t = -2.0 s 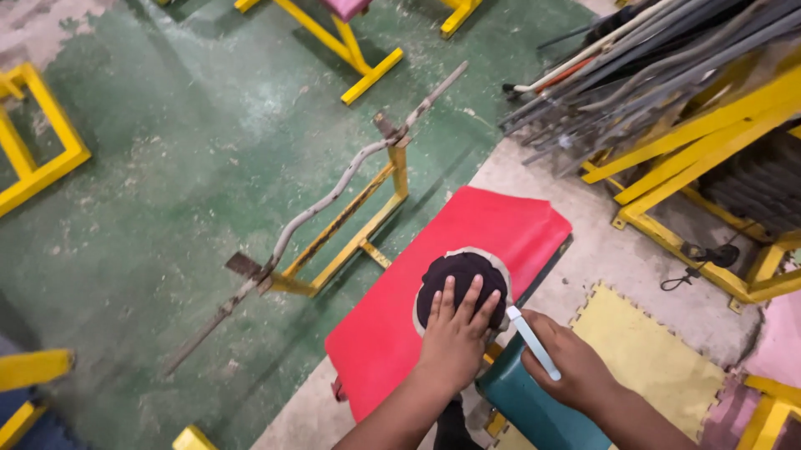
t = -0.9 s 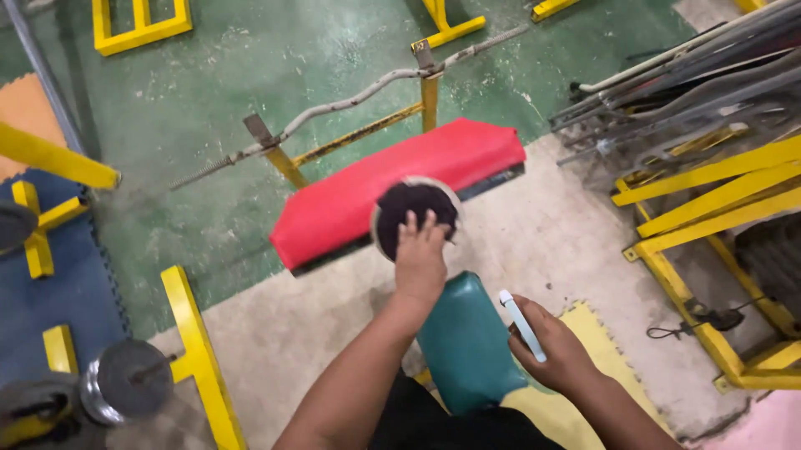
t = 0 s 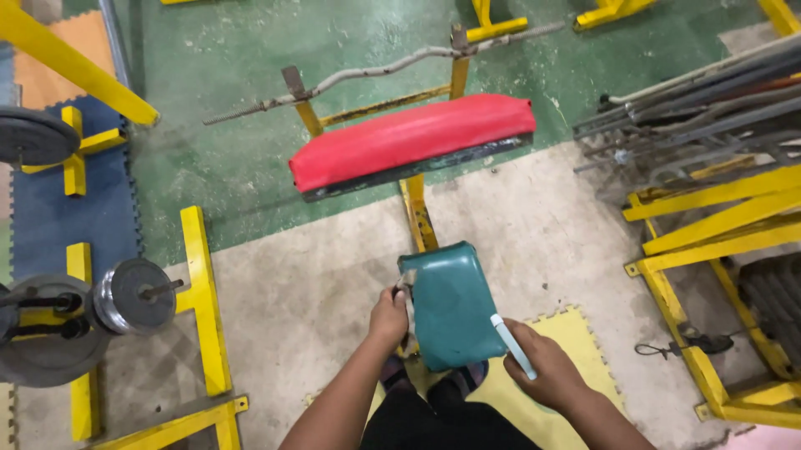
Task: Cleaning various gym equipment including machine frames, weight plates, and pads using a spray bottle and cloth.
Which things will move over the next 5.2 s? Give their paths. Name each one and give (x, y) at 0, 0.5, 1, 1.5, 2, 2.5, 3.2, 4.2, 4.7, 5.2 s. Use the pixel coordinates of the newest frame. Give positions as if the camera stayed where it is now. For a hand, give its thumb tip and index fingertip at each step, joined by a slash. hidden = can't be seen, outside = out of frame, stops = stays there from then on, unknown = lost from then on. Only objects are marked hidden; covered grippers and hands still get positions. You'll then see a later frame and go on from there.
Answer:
round dark cloth with beige trim: (404, 288) (395, 308) (424, 290) (425, 322) (443, 316) (410, 254) (431, 254) (437, 259) (440, 262) (476, 300)
green spray bottle with pale blue handle: (516, 350) (496, 355) (519, 351) (532, 355) (530, 355) (529, 356) (526, 359) (526, 365) (529, 366) (541, 360)
left hand: (400, 294)/(397, 289) (386, 307)/(388, 307) (428, 308)/(424, 298) (423, 333)/(419, 328) (471, 345)/(457, 315) (433, 272)/(422, 249) (454, 269)/(443, 249) (408, 341)/(419, 340) (469, 280)/(459, 260) (491, 342)/(503, 317)
right hand: (511, 362)/(501, 324) (487, 362)/(482, 330) (519, 365)/(505, 327) (534, 363)/(514, 333) (532, 363)/(508, 333) (530, 365)/(505, 333) (524, 368)/(501, 337) (523, 373)/(501, 343) (529, 374)/(504, 343) (539, 372)/(516, 337)

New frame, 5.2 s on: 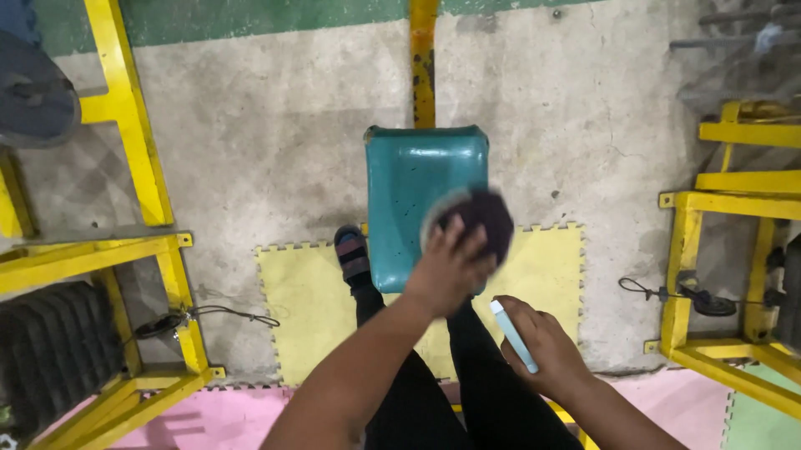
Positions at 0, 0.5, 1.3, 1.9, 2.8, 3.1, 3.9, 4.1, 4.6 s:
round dark cloth with beige trim: (469, 229) (491, 158) (418, 186) (448, 176) (448, 255) (465, 212) (392, 241) (372, 251) (388, 277)
green spray bottle with pale blue handle: (517, 339) (516, 348) (510, 355) (506, 358) (506, 359) (504, 361) (496, 370) (483, 357) (476, 270)
left hand: (467, 285)/(495, 261) (503, 201)/(496, 175) (428, 229)/(427, 194) (474, 209)/(470, 179) (467, 290)/(477, 250) (500, 250)/(504, 213) (391, 270)/(401, 252) (363, 243)/(353, 218) (378, 256)/(375, 238)
right hand: (508, 349)/(499, 300) (505, 357)/(497, 309) (501, 362)/(494, 315) (496, 364)/(489, 317) (498, 366)/(491, 318) (497, 372)/(488, 322) (486, 379)/(476, 333) (470, 363)/(469, 314) (461, 276)/(479, 263)

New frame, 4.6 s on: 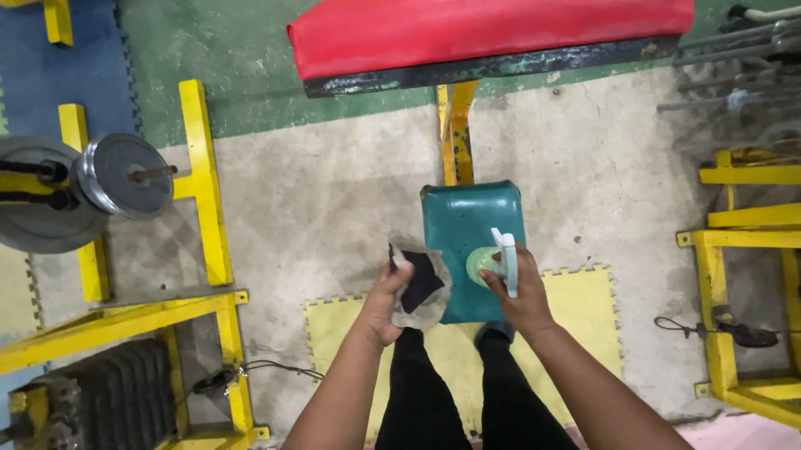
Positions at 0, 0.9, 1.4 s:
round dark cloth with beige trim: (419, 283) (451, 219) (469, 220)
left hand: (410, 264)/(403, 253) (445, 242)/(446, 212) (449, 257)/(466, 232)
right hand: (483, 271)/(496, 259) (511, 300)/(518, 242) (562, 322)/(560, 265)

